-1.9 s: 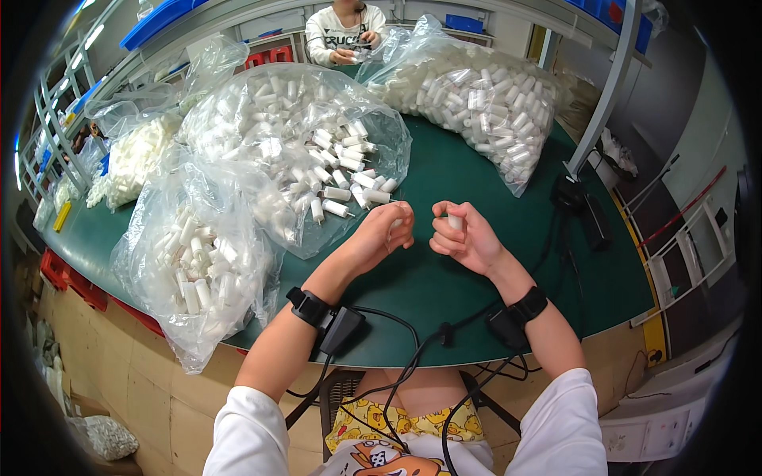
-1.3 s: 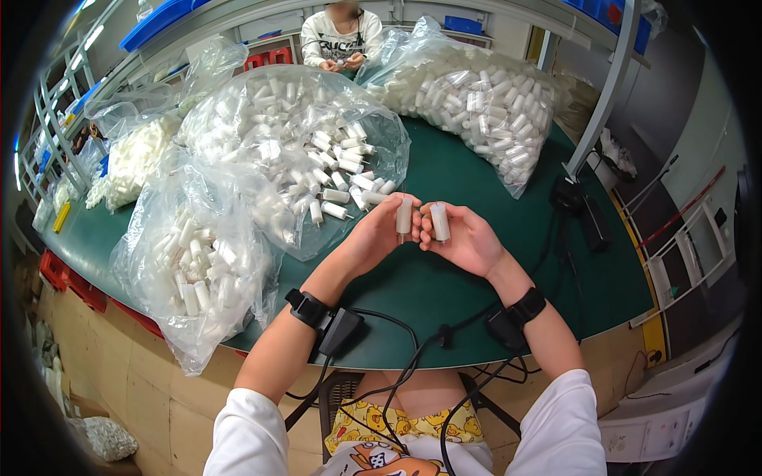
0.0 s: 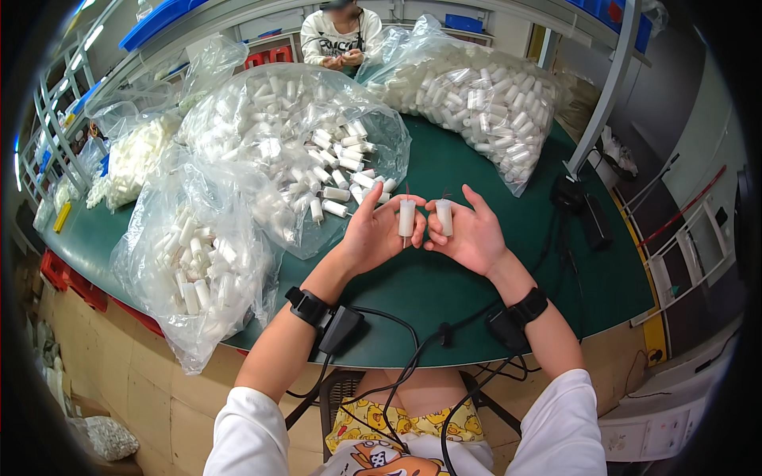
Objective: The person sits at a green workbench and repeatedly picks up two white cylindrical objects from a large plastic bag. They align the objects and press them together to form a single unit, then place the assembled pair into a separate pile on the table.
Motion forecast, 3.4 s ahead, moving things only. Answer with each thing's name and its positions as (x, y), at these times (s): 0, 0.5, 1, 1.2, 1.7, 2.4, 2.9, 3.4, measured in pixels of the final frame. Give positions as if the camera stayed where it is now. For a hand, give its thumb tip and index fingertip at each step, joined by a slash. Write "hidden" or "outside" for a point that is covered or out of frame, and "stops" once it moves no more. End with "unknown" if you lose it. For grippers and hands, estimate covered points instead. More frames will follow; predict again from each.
white cylinder with wire leads: (406, 218) (406, 218) (407, 211) (409, 211) (410, 212) (230, 202) hidden hidden
white cylinder with wire leads: (444, 218) (440, 219) (443, 217) (446, 214) (445, 214) (245, 209) hidden hidden
white cylinder with wire leads: (379, 196) (379, 196) (379, 196) (379, 196) (379, 196) (379, 196) (379, 196) (402, 191)
left hand: (380, 180)/(424, 204) (389, 189)/(427, 204) (406, 197)/(421, 198) (412, 203)/(421, 199) (414, 210)/(418, 197) (379, 200)/(372, 180) (372, 207)/(359, 197) (371, 212)/(364, 199)
right hand: (465, 186)/(433, 209) (464, 189)/(427, 210) (459, 199)/(435, 208) (450, 206)/(436, 210) (452, 200)/(427, 208) (234, 225)/(246, 207) (372, 179)/(378, 188) (401, 204)/(412, 195)

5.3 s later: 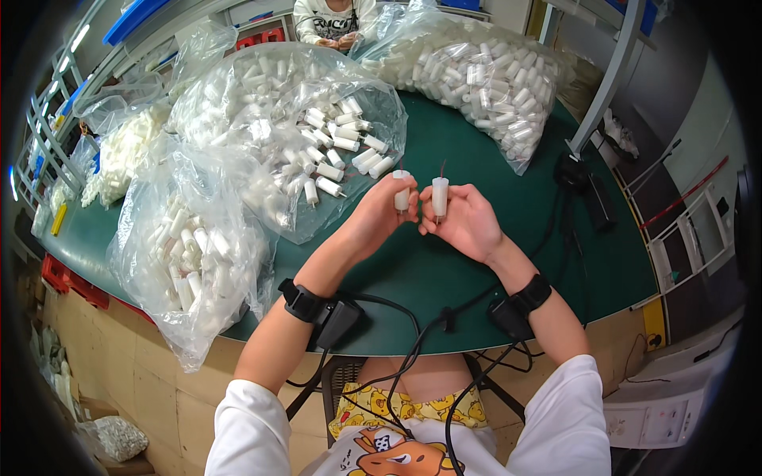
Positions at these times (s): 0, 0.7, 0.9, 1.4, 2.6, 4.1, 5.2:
white cylinder with wire leads: (401, 193) (400, 187) (398, 183) (401, 173) (408, 201) (409, 204) (424, 201)
white cylinder with wire leads: (439, 198) (441, 206) (439, 200) (225, 236) hidden hidden hidden
left hand: (409, 179)/(416, 192) (429, 198)/(420, 190) (417, 185)/(419, 185) (403, 192)/(414, 181) (405, 175)/(418, 205) (410, 183)/(420, 207) (431, 197)/(440, 202)
right hand: (451, 182)/(425, 199) (449, 184)/(422, 200) (448, 179)/(429, 196) (233, 208)/(253, 227) (427, 193)/(424, 183) (423, 187)/(404, 205) (440, 180)/(398, 185)

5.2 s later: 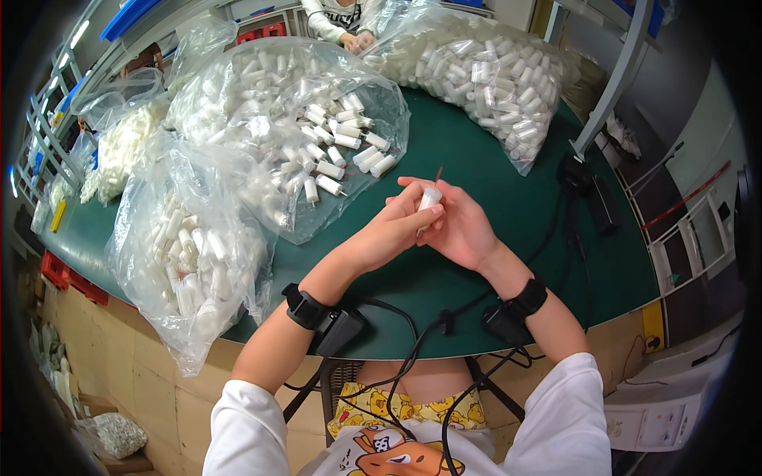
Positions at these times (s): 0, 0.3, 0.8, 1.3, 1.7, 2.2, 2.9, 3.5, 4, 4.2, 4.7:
white cylinder with wire leads: (427, 203) (418, 215) (412, 205) (414, 198) (403, 200) (408, 194) (401, 184) hidden hidden hidden hidden
white cylinder with wire leads: (371, 161) (371, 161) (371, 161) (371, 161) (371, 161) (371, 161) hidden hidden (378, 161) (377, 163) (388, 152)
white cylinder with wire leads: (382, 165) (382, 165) (382, 165) (382, 165) (382, 165) (382, 165) hidden hidden (388, 167) (385, 162) (398, 151)
left hand: (435, 198)/(443, 203) (420, 190)/(449, 206) (409, 181)/(445, 195) (409, 172)/(439, 185) (411, 179)/(422, 195) (402, 163)/(420, 179) (382, 151)/(410, 174) (392, 168)/(399, 160) (367, 181)/(370, 182) (368, 183)/(370, 183) (381, 168)/(381, 164)
right hand: (444, 181)/(401, 185) (432, 192)/(407, 203) (434, 185)/(416, 212) (445, 182)/(414, 199) (442, 180)/(397, 201) (448, 182)/(409, 201) (404, 197)/(404, 170) (176, 178)/(202, 157) (388, 173)/(369, 154) (385, 176)/(372, 156) (387, 168)/(392, 144)

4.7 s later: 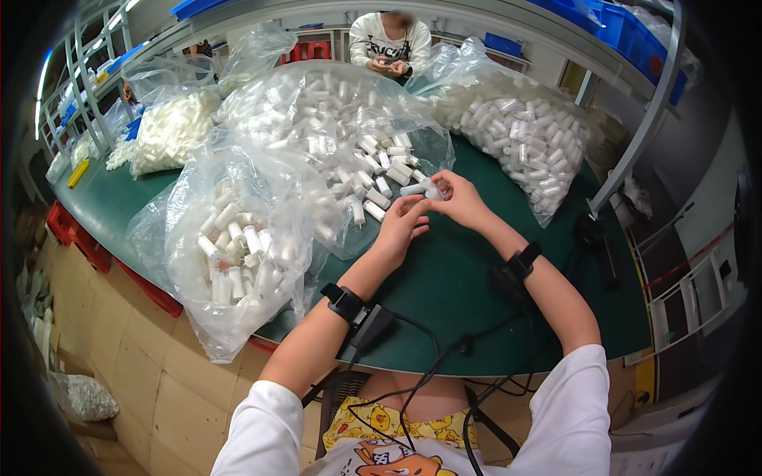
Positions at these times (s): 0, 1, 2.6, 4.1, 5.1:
white cylinder with wire leads: (430, 190) (427, 230) (433, 231) (426, 224) (434, 231)
white cylinder with wire leads: (438, 190) (470, 237) (480, 241) stops
left hand: (424, 204)/(422, 200) (439, 211)/(438, 228) (437, 209)/(454, 226) (432, 209)/(442, 224) (442, 216)/(446, 235)
right hand: (427, 204)/(434, 184) (468, 218)/(471, 244) (475, 227)/(466, 231) (482, 218)/(468, 232) (484, 220)/(473, 241)

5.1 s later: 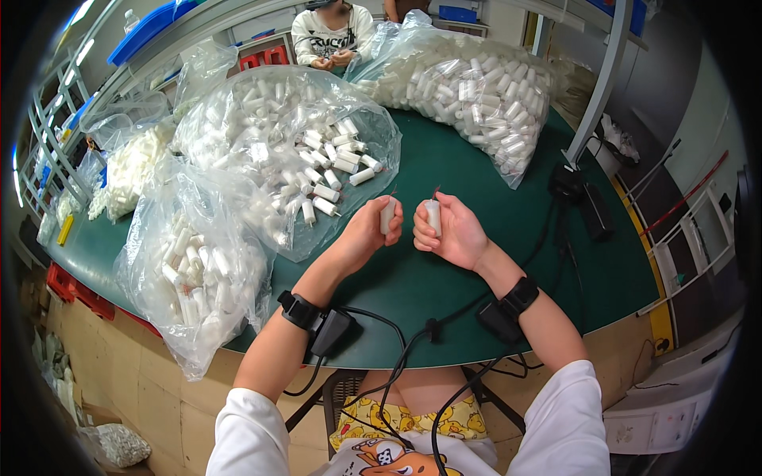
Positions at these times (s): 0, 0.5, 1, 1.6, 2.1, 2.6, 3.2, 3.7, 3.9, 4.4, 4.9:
white cylinder with wire leads: (387, 215) (378, 216) (380, 213) (385, 212) (382, 220) (388, 213) (248, 177) hidden hidden hidden hidden
white cylinder with wire leads: (433, 218) (440, 217) (436, 216) (430, 212) (438, 214) (434, 214) (260, 186) hidden hidden hidden hidden
white cylinder with wire leads: (325, 206) (325, 206) (325, 206) (325, 206) (325, 206) (325, 206) (333, 199) (338, 195) (339, 193) (355, 203) (369, 193)
white cylinder with wire leads: (362, 176) (362, 176) (362, 176) (362, 176) (362, 176) (362, 176) (362, 176) (362, 176) (368, 176) (379, 165) (414, 203)
left hand: (388, 198)/(397, 217) (382, 199)/(384, 221) (376, 190)/(385, 211) (379, 195)/(403, 200) (389, 198)/(398, 213) (368, 181)/(402, 190) (340, 175)/(329, 164) (342, 200)/(327, 188) (344, 200)/(329, 193) (356, 212)/(351, 197) (377, 192)/(374, 188)
right hand: (437, 193)/(427, 219) (436, 202)/(442, 225) (439, 195)/(427, 212) (419, 213)/(420, 212) (442, 208)/(441, 225) (419, 210)/(411, 216) (234, 197)/(260, 194) (315, 146)/(322, 156) (374, 177)/(362, 166) (380, 174)/(382, 165) (419, 199)/(400, 199)

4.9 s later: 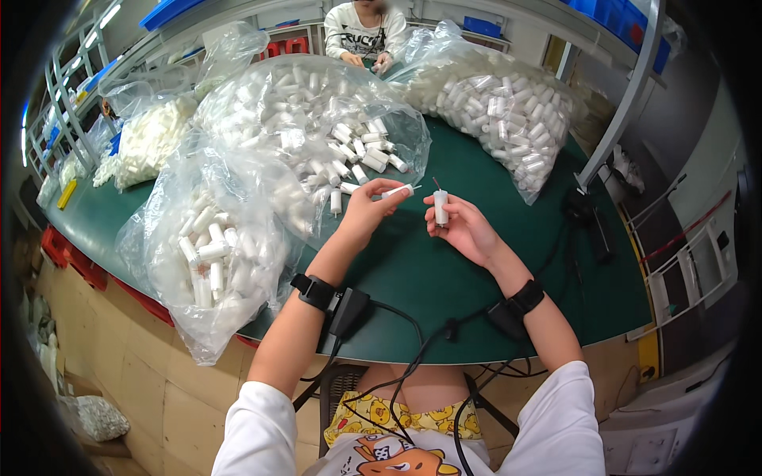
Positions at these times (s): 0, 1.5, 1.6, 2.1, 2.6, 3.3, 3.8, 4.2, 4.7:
white cylinder with wire leads: (398, 193) (401, 221) (401, 216) (407, 207) (400, 207) (419, 204) (424, 208) (376, 189) hidden
white cylinder with wire leads: (441, 207) (459, 222) (453, 218) (452, 213) (451, 219) (443, 215) (444, 215) (415, 194) hidden
left hand: (406, 192)/(402, 188) (410, 197)/(408, 213) (410, 195)/(413, 210) (414, 191)/(421, 205) (397, 189)/(413, 198) (421, 198)/(427, 190) (427, 205)/(432, 194) (397, 191)/(390, 184) (373, 195)/(365, 178)
right hand: (446, 204)/(428, 202) (453, 206)/(456, 227) (453, 201)/(448, 220) (449, 206)/(445, 217) (455, 204)/(446, 220) (447, 216)/(429, 204) (439, 213)/(431, 209) (406, 184)/(400, 193) (237, 161)/(244, 173)

